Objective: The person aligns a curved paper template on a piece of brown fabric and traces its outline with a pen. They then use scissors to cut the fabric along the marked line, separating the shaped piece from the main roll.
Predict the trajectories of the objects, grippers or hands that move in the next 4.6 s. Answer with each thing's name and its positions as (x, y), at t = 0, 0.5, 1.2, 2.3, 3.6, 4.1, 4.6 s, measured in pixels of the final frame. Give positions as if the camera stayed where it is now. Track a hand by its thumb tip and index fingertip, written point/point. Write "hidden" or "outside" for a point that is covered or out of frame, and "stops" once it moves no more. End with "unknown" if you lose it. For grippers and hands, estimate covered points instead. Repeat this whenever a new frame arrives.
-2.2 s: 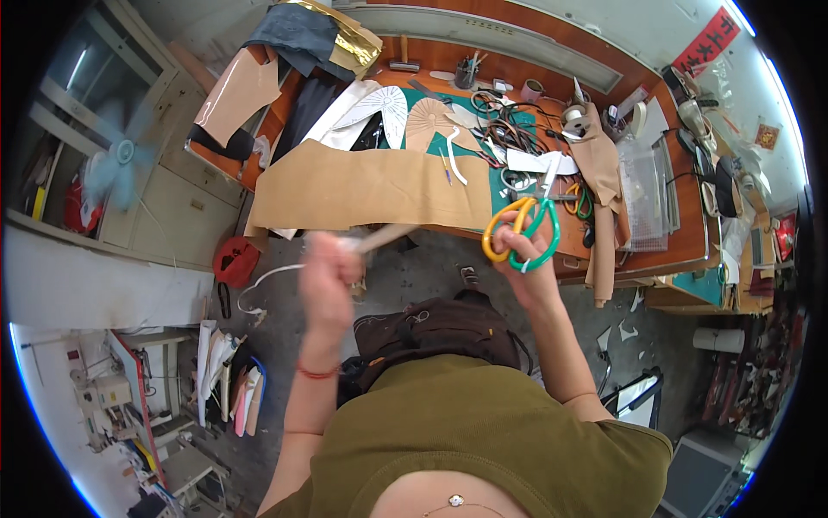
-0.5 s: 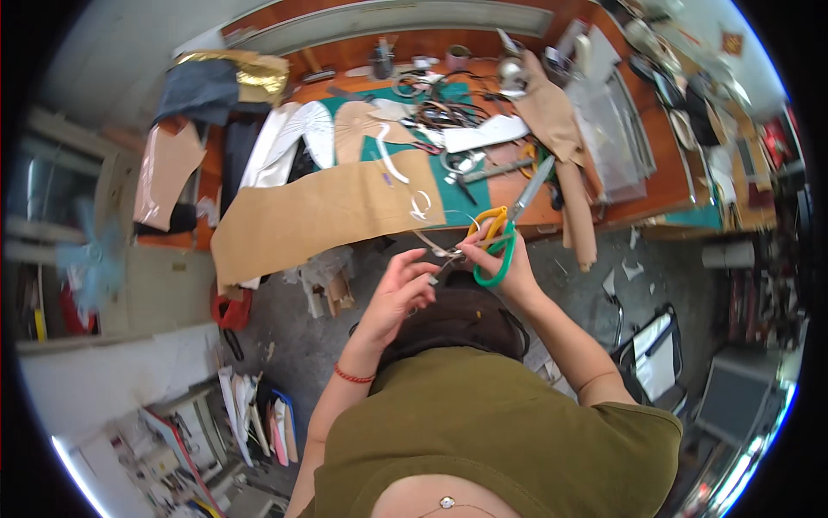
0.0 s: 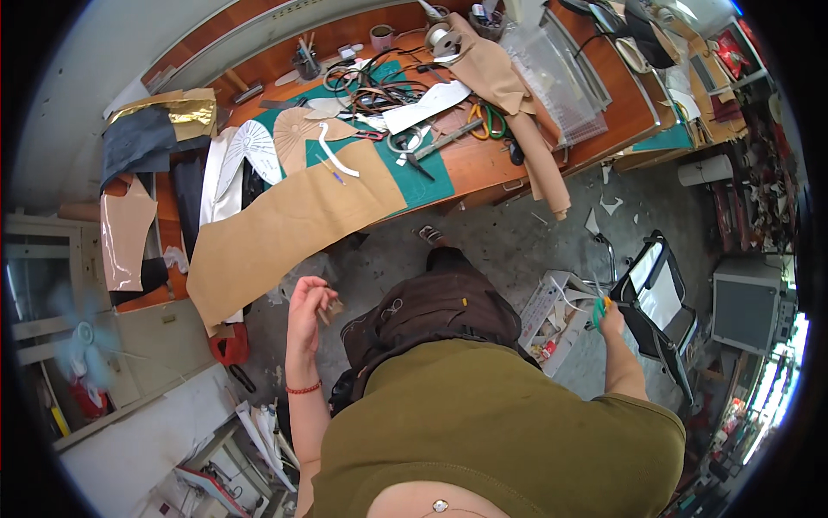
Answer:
green and yellow scissors: (599, 303) (529, 225) (429, 167) (421, 161) (413, 161) (411, 163) (405, 169)
left hand: (321, 287)/(324, 284) (382, 267)/(382, 259) (432, 230)/(416, 227) (435, 207)/(407, 191) (432, 199)/(397, 191) (436, 200)/(403, 189) (429, 204)/(401, 190)
right hand: (600, 313)/(607, 301) (523, 241)/(532, 239) (427, 173)/(454, 177) (417, 165)/(443, 162) (412, 165)/(437, 159) (410, 168)/(435, 154) (403, 172)/(429, 159)

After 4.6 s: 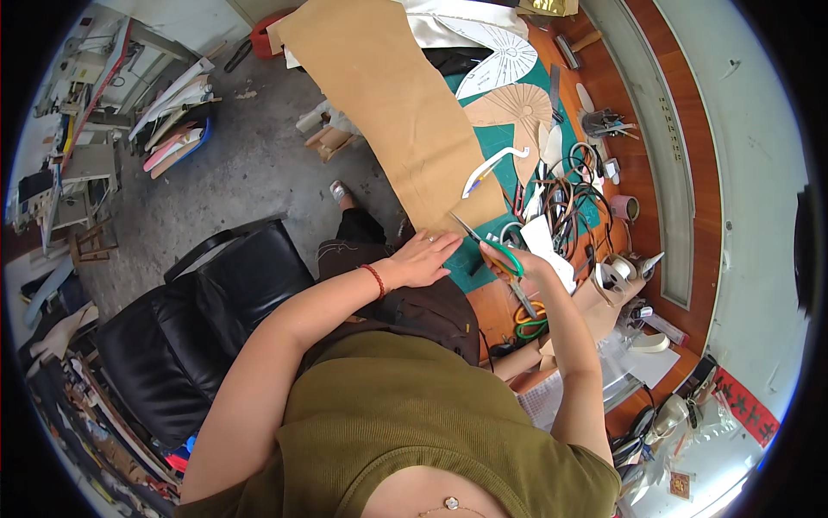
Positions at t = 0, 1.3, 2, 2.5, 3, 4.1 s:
green and yellow scissors: (484, 243) (467, 232) (457, 215) (456, 208) (459, 197) (467, 152)
left hand: (447, 273)/(460, 241) (451, 284)/(462, 254) (452, 292)/(458, 259) (430, 219)/(421, 213) (421, 184)/(423, 183) (413, 172)/(408, 158)
right hand: (480, 245)/(495, 268) (464, 228)/(468, 254) (453, 208)/(442, 212) (453, 201)/(444, 210) (457, 189)/(467, 219) (466, 167)/(492, 158)

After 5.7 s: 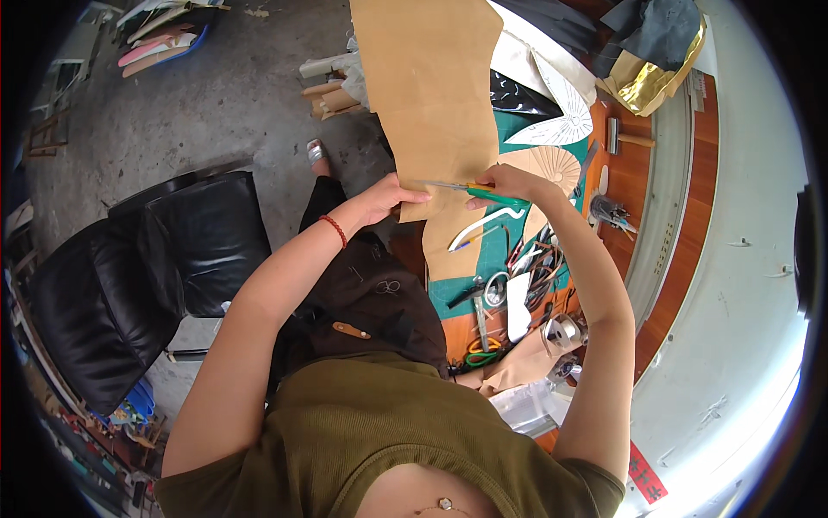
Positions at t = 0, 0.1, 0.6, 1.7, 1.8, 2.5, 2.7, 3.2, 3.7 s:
green and yellow scissors: (471, 189) (472, 186) (464, 186) (503, 216) (502, 216) (492, 214) (492, 212) (488, 222) (490, 236)
large tan fabric sheet: (432, 84) (432, 84) (431, 83) (417, 88) (417, 88) (565, 92) (743, 124) (756, 92) (705, 45)
small tan fabric piece: (415, 207) (415, 204) (414, 207) (333, 182) (332, 172) (525, 66) hidden hidden hidden
left hand: (428, 196)/(432, 180) (427, 194)/(432, 179) (429, 192)/(436, 180) (353, 116)/(355, 125) (356, 100)/(356, 112) (628, 28)/(620, 28) unknown
right hand: (467, 208)/(491, 201) (467, 206)/(491, 199) (454, 205)/(478, 201) (481, 215)/(499, 229) (482, 214)/(499, 228) (482, 228)/(498, 226) (482, 228)/(498, 223) (476, 236)/(493, 233) (476, 251)/(496, 253)

